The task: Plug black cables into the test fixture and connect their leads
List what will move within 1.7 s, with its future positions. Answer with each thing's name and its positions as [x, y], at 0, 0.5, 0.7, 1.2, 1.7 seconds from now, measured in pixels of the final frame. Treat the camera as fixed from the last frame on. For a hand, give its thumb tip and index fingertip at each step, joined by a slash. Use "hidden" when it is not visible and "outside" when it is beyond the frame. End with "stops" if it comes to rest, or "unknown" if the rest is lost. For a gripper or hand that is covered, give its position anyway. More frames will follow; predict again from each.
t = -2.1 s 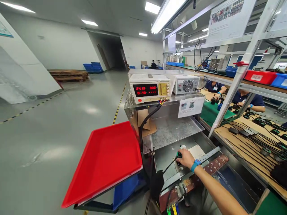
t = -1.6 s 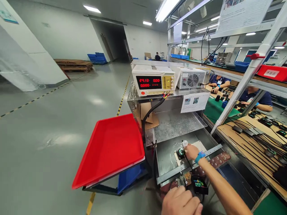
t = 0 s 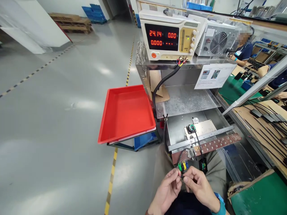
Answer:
left hand: [178, 172]/[178, 174] [182, 170]/[182, 173] [181, 170]/[179, 177] [179, 169]/[178, 166] [178, 173]/[181, 166]
right hand: [184, 178]/[185, 182] [186, 174]/[187, 181] [186, 175]/[185, 179] [185, 170]/[184, 175] [186, 167]/[184, 171]

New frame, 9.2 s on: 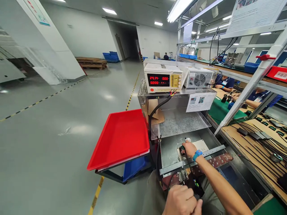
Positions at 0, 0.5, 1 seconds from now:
motor with black cable and control box: [195, 185] [188, 166] [192, 177]
left hand: [199, 198]/[191, 210] outside [176, 187]/[176, 183]
right hand: [183, 152]/[183, 149] [175, 162]/[178, 171] [177, 186]/[178, 197]

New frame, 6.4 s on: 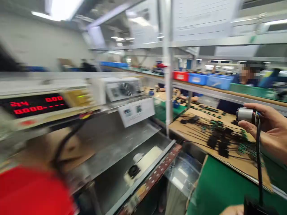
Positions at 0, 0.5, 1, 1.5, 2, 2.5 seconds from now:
motor with black cable and control box: [260, 173] outside [140, 208] [124, 202] outside outside
right hand: [238, 126]/[241, 108] [129, 172]/[126, 167] [129, 179]/[134, 171] outside outside outside

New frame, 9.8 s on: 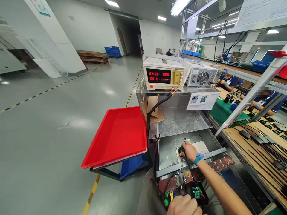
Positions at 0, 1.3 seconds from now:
motor with black cable and control box: [196, 191] [188, 183]
left hand: [208, 210]/outside [166, 199]/[169, 202]
right hand: [181, 153]/[183, 148] [168, 205]/[170, 207]

